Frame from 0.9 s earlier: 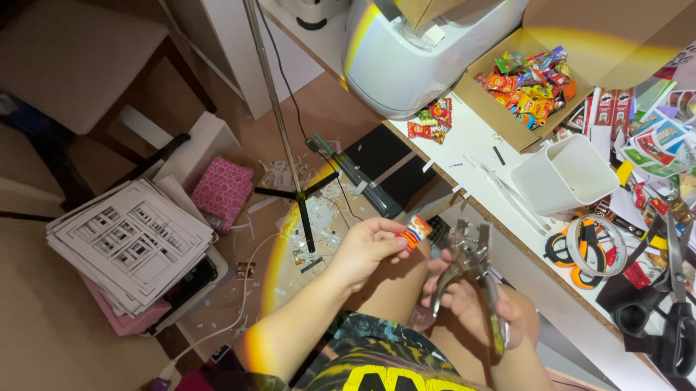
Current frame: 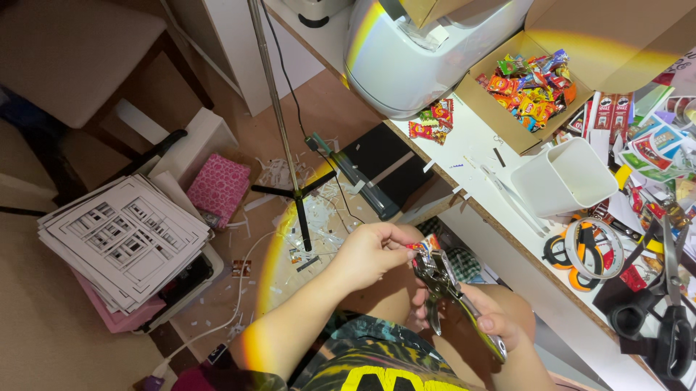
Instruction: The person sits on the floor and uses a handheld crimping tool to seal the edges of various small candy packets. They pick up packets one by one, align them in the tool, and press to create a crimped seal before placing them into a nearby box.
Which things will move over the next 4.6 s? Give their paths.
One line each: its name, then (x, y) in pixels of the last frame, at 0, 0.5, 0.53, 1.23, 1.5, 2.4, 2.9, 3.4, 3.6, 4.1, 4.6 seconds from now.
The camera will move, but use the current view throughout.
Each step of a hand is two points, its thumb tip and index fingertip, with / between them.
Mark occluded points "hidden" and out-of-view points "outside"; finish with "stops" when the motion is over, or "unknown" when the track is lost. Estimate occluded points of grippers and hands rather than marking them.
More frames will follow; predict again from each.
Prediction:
metal plier-style crimping tool: (444, 285) (444, 281) (444, 281) (444, 288) (434, 300) (436, 285) (412, 317) (374, 304) stops
small red candy packet: (424, 244) (425, 246) (426, 245) (426, 246) (412, 262) (408, 261) (387, 234) (394, 237) (392, 238) (398, 250) (404, 244)
left hand: (413, 252)/(413, 248) (411, 251)/(412, 248) (411, 251)/(412, 249) (409, 251)/(411, 249) (405, 242)/(431, 257) (404, 262)/(417, 226) (380, 239)/(392, 209) (389, 240)/(398, 215) (389, 245)/(398, 214) (395, 264)/(395, 232) (404, 257)/(399, 232)
right hand: (479, 321)/(419, 290) (481, 320)/(418, 288) (480, 319)/(418, 286) (465, 325)/(418, 291) (463, 336)/(411, 307) (483, 332)/(413, 294) (423, 352)/(404, 297) (385, 341)/(371, 299) (520, 228)/(524, 209) (566, 200)/(563, 201) (583, 177)/(568, 169)

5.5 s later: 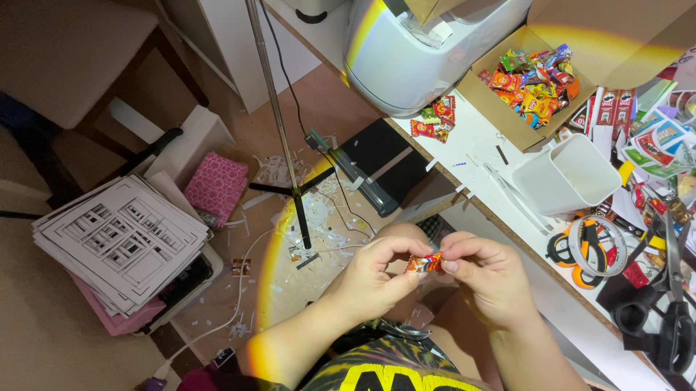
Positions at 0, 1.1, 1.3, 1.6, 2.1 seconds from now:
left hand: (423, 270)/(425, 253) (434, 266)/(434, 258) (435, 274)/(437, 262) (437, 273)/(438, 248) (437, 277)/(439, 259)
right hand: (444, 267)/(448, 258) (440, 281)/(447, 279) (436, 286)/(446, 281) (446, 289)/(452, 281) (444, 286)/(453, 285)

